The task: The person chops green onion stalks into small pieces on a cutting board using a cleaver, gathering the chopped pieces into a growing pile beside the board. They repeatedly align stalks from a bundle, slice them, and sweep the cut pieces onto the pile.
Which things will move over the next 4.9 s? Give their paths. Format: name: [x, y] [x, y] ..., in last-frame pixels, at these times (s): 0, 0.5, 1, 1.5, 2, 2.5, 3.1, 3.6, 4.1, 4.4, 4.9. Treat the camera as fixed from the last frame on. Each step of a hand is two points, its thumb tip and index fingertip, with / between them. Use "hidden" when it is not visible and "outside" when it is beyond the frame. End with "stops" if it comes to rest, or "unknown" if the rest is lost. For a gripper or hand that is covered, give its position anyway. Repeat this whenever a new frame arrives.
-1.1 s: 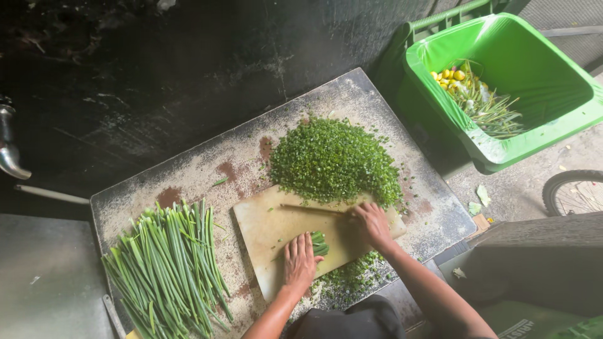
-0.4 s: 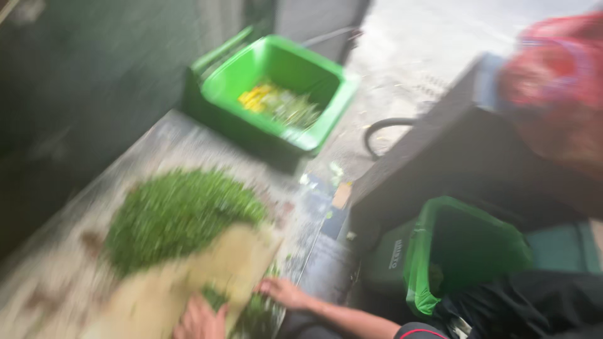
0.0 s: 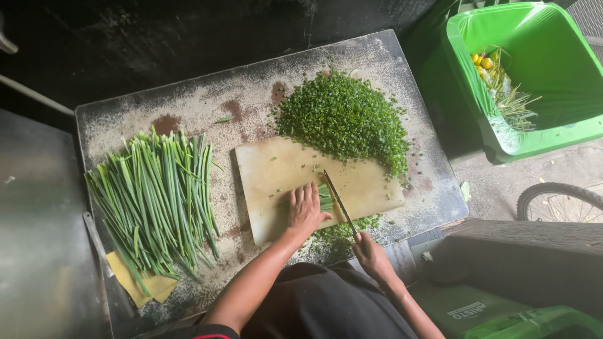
metal cleaver: [339, 202] [354, 195] [352, 192] [358, 193] [359, 192] [358, 193] [364, 196] [364, 202] [349, 203] [347, 207] [337, 230]
bunch of long green onion stalks: [203, 196] [203, 196] [193, 192] [205, 183] [206, 183] [213, 182] [200, 173] [246, 197] [277, 207] stops
left hand: [333, 217]/[312, 182] [255, 182]/[226, 170] [218, 163]/[178, 155] [225, 165]/[196, 151] [228, 167]/[194, 157] [234, 165]/[204, 156] [205, 154]/[195, 147] [282, 199]/[273, 184] [313, 223]/[304, 179] [320, 225]/[307, 179] [316, 223]/[308, 181]
right hand: [353, 244]/[359, 236] [361, 236]/[365, 236] [355, 231]/[358, 227] [357, 231]/[361, 226] [358, 228]/[364, 223] [357, 230]/[362, 225] [363, 237]/[366, 234] [364, 247]/[368, 247] [351, 247]/[357, 248] [358, 250]/[366, 248] [349, 253]/[356, 253]

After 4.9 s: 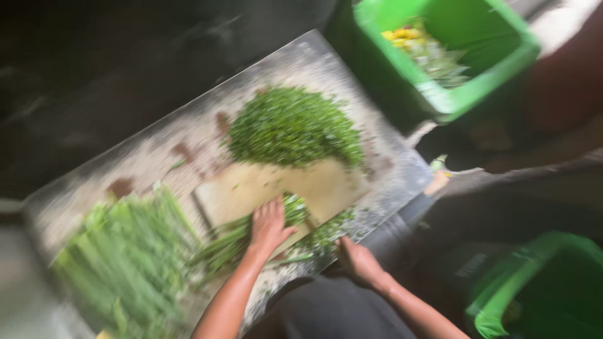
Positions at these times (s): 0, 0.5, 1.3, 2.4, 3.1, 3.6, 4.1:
metal cleaver: [318, 233] [322, 220] [327, 200] [332, 202] [317, 192] [310, 202] [313, 207]
left hand: [298, 231]/[277, 195] [298, 233]/[280, 195] [310, 238]/[300, 214] [313, 227]/[288, 185] [317, 220]/[287, 193] [322, 221]/[288, 187] [304, 206]/[291, 192]
right hand: [336, 250]/[343, 248] [339, 239]/[334, 245] [338, 243]/[345, 240] [337, 245]/[343, 241] [327, 231]/[334, 223] [330, 240]/[337, 234] [333, 248]/[340, 240]

